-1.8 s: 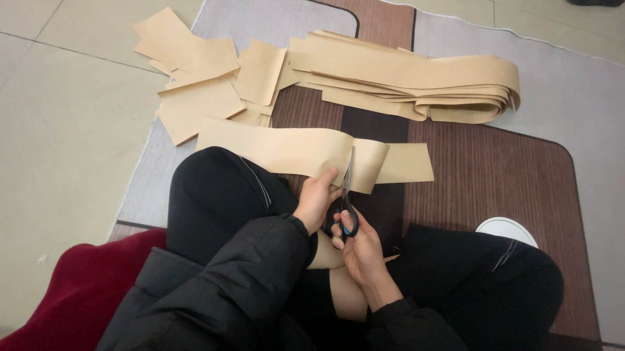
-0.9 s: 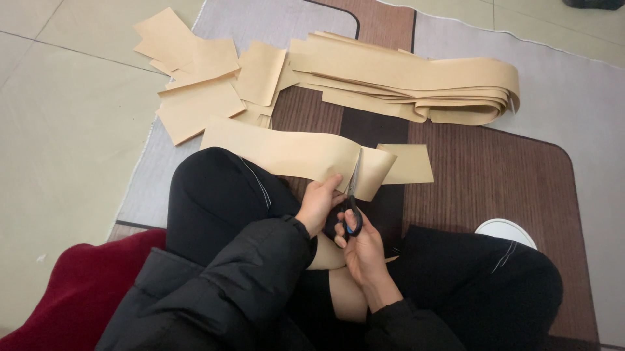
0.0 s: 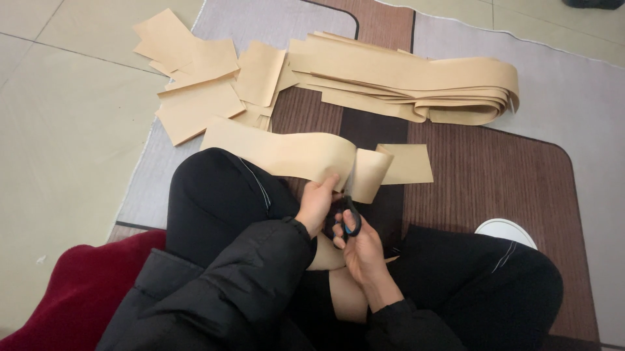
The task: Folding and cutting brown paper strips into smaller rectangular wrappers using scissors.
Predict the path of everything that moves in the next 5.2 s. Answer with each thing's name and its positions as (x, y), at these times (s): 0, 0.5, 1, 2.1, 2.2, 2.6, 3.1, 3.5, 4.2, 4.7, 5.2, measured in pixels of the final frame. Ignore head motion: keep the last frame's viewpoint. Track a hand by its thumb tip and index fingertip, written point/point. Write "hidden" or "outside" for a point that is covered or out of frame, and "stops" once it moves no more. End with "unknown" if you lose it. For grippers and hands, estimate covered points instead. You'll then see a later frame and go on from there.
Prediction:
black and blue scissors: (349, 201) (348, 210) hidden hidden hidden hidden hidden (423, 242) stops
brown paper strip: (281, 154) (284, 130) (366, 225) (363, 190) (367, 193) (368, 190) (362, 188) (357, 184) (364, 213) (362, 205) (377, 230)
left hand: (338, 173)/(337, 179) (318, 152)/(317, 150) (362, 271)/(370, 266) unknown
right hand: (347, 208)/(344, 213) (338, 231)/(353, 212) (379, 226)/(404, 189) (376, 218)/(372, 209) (378, 223)/(377, 213) (381, 217)/(378, 210) (382, 218)/(378, 213) (389, 218)/(390, 203) (388, 237)/(382, 239) (373, 216)/(378, 214) (405, 196)/(410, 186)

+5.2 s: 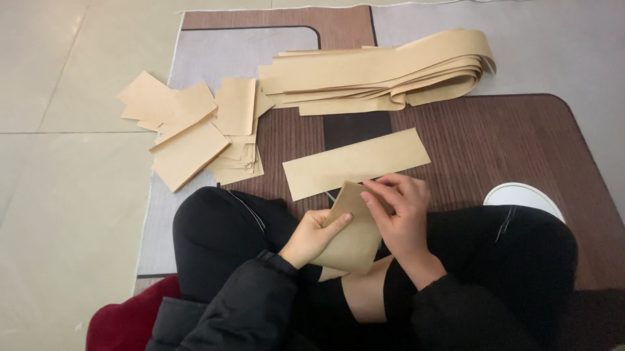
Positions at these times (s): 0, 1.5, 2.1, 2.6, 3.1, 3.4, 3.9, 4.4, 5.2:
brown paper strip: (352, 230) (379, 203) (352, 198) (346, 185) (358, 202) stops
left hand: (352, 218)/(348, 231) (326, 205)/(326, 204) (301, 179)/(303, 180) (335, 197)/(346, 193) (358, 214)/(360, 210) (358, 211)/(358, 208) (351, 208)/(352, 203) (336, 201)/(342, 196) (333, 201)/(338, 197)
right hand: (362, 192)/(364, 181) (430, 183)/(431, 184) (398, 191)/(399, 192) (365, 211)/(370, 188) (360, 211)/(362, 212) (373, 209)/(371, 213) (363, 210)/(363, 208) (378, 200)/(378, 199) (376, 200)/(378, 201)

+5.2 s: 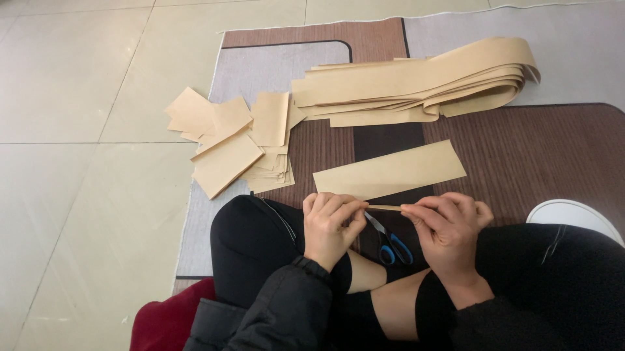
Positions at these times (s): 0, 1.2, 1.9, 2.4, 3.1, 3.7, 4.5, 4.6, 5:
black and blue scissors: (387, 239) (387, 239) (387, 239) (387, 239) (387, 239) (387, 239) (361, 231) (358, 239) (336, 249)
brown paper strip: (384, 208) (385, 212) (368, 194) (365, 183) (374, 198) (350, 179) (323, 175) (317, 173) (305, 172)
left hand: (358, 207)/(364, 204) (361, 212)/(367, 208) (342, 199)/(345, 203) (335, 195)/(334, 187) (374, 217)/(386, 219) (328, 194)/(326, 188) (312, 187)/(306, 186) (307, 185)/(301, 185) (301, 187)/(302, 177)
right hand: (403, 207)/(406, 208) (401, 206)/(402, 208) (409, 200)/(417, 183) (415, 201)/(409, 196) (430, 196)/(416, 190) (382, 231)/(381, 228) (372, 245)/(378, 232) (369, 252)/(378, 233) (364, 255)/(349, 249)

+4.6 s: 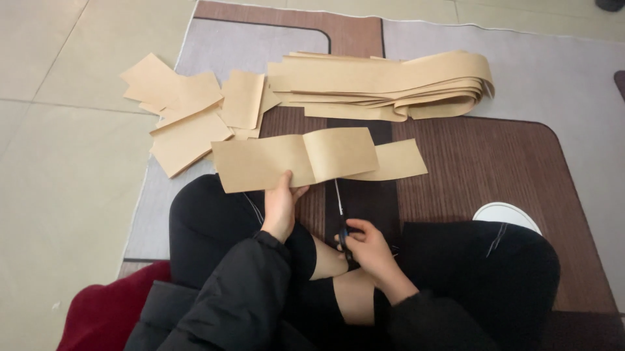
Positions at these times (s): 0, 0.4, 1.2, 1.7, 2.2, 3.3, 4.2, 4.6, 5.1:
black and blue scissors: (344, 224) (328, 228) (325, 214) stops
brown paper strip: (298, 160) (286, 157) (314, 165) (309, 165) (311, 165) (306, 164) (296, 169) (311, 175) (306, 175)
left hand: (287, 171)/(279, 171) (281, 172)/(282, 163) (304, 187)/(292, 175) (303, 188)/(293, 176) (304, 184)/(295, 178) (300, 185)/(289, 175) (309, 177)/(297, 175) (315, 180)/(301, 178) (314, 179)/(301, 179)
right hand: (343, 242)/(352, 224) (341, 243)/(325, 237) (339, 222)/(331, 228) (338, 224)/(330, 231) (338, 223)/(333, 232) (330, 230)/(326, 224) (331, 229)/(322, 229) (332, 226)/(329, 233) (330, 230)/(324, 228)

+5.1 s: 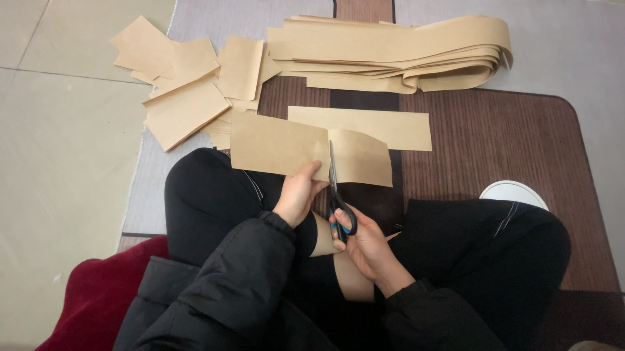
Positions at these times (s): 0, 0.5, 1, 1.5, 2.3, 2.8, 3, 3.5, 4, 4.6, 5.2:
black and blue scissors: (335, 196) (336, 196) (338, 195) (341, 192) (344, 191) (331, 199) (342, 202) (347, 200) (352, 195) (348, 200) (376, 205)
brown paper strip: (312, 151) (315, 151) (317, 151) (321, 152) (316, 153) (258, 123) (228, 97) (197, 97) stops
brown paper strip: (360, 126) (360, 126) (360, 126) (360, 126) (360, 126) (360, 126) (360, 126) (360, 126) (360, 126) (360, 126) (454, 53)
small brown paper rectangle: hidden hidden hidden hidden hidden (333, 133) (316, 102) (274, 84) (286, 80) (249, 73) (249, 73)
left hand: (321, 156)/(307, 156) (322, 157)/(308, 156) (324, 160)/(310, 156) (327, 163)/(313, 161) (331, 164)/(315, 163) (300, 133)/(271, 127) (273, 108)/(266, 106) (239, 90)/(245, 95) (286, 103)/(289, 109) (316, 107)/(311, 103) (331, 128)/(328, 133)
right hand: (337, 209)/(330, 207) (336, 210)/(330, 205) (339, 208)/(332, 206) (341, 203)/(335, 203) (344, 199)/(339, 203) (330, 219)/(330, 204) (342, 222)/(337, 207) (343, 217)/(351, 206) (357, 223)/(359, 203) (350, 232)/(347, 211) (357, 206)/(366, 180)

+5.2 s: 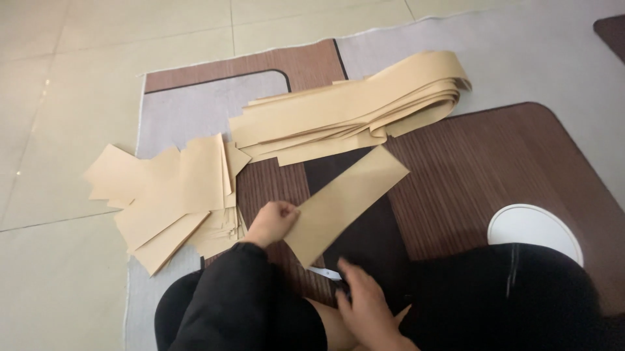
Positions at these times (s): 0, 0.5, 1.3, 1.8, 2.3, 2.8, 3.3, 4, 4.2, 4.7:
brown paper strip: (345, 205) (328, 274) (323, 251) (340, 272) (346, 281) (350, 281) (342, 247) (335, 248) (339, 247) (348, 265)
left hand: (294, 215)/(293, 219) (287, 289)/(310, 273) (308, 267)/(312, 256) (324, 284)/(328, 281) (331, 288)/(331, 278) (337, 298)/(336, 289) (284, 250)/(289, 247) (281, 247)/(286, 244) (295, 251)/(292, 249) (340, 276)/(343, 270)
right hand: (340, 295)/(341, 263) (353, 277)/(344, 261) (341, 281)/(341, 277) (377, 245)/(379, 229) (364, 253)/(363, 238) (369, 248)/(367, 236) (385, 232)/(390, 224) (381, 237)/(385, 230) (380, 239)/(400, 223) (346, 274)/(343, 270)

